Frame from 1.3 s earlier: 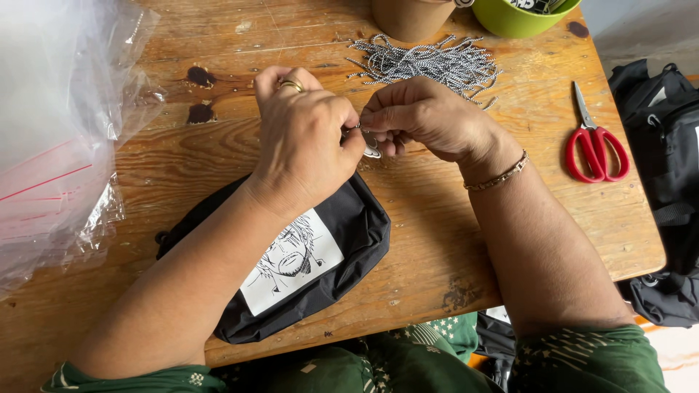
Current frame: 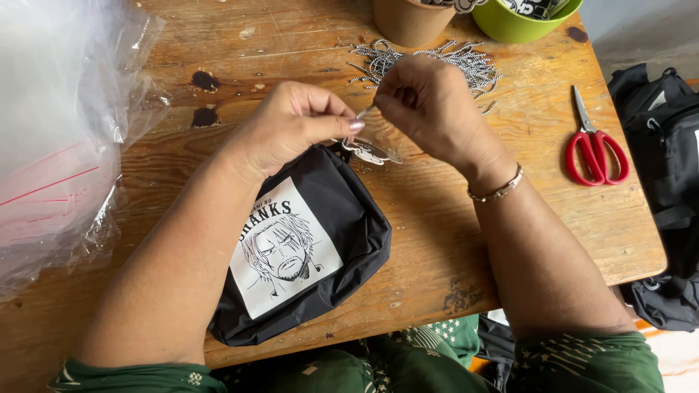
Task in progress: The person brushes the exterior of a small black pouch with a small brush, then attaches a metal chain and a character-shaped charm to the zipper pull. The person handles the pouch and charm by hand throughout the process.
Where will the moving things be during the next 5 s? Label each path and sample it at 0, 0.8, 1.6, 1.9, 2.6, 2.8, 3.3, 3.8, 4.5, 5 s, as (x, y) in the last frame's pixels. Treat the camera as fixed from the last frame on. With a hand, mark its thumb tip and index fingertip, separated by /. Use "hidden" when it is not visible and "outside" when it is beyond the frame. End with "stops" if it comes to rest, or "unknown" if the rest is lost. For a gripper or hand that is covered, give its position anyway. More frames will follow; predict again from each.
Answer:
character-shaped charm: (366, 152) (363, 164) (361, 161) (358, 154) (356, 159) (360, 163) (361, 166) (359, 164) (360, 157) (356, 148)
short metal chain: (365, 111) (343, 145) (343, 140) (343, 139) (343, 138) (345, 136) (352, 137) (351, 131) (353, 123) (344, 107)
left hand: (361, 128)/(360, 128) (345, 158)/(341, 158) (349, 155)/(334, 158) (341, 146)/(340, 146) (348, 142)/(340, 133) (342, 138)/(337, 130) (342, 128)/(346, 127) (348, 124)/(349, 123) (345, 123)/(344, 127) (340, 116)/(337, 117)
right hand: (379, 100)/(382, 101) (345, 140)/(339, 146) (353, 135)/(361, 133) (346, 132)/(349, 129) (344, 134)/(342, 130) (346, 132)/(348, 138) (347, 119)/(354, 129) (352, 123)/(357, 124) (361, 119)/(361, 117) (346, 118)/(347, 113)

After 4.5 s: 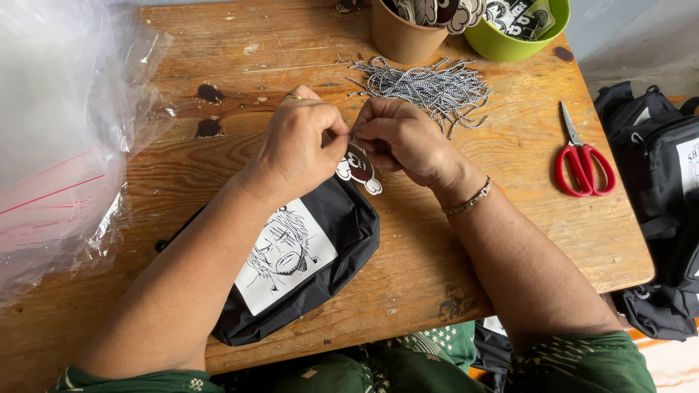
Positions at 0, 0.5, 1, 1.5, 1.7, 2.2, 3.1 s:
short metal chain: (352, 135) (343, 120) (346, 121) (351, 125) (351, 122) (346, 120) (352, 117)
left hand: (343, 135)/(343, 139) (339, 129)/(336, 130) (339, 130)/(340, 129) (346, 135)/(351, 132) (346, 132)/(351, 129) (341, 129)/(344, 128) (344, 130)/(344, 116)
right hand: (359, 132)/(359, 129) (345, 130)/(346, 126) (347, 131)/(348, 125) (351, 129)/(352, 129) (353, 127)/(353, 126) (344, 131)/(345, 132) (362, 117)/(361, 113)

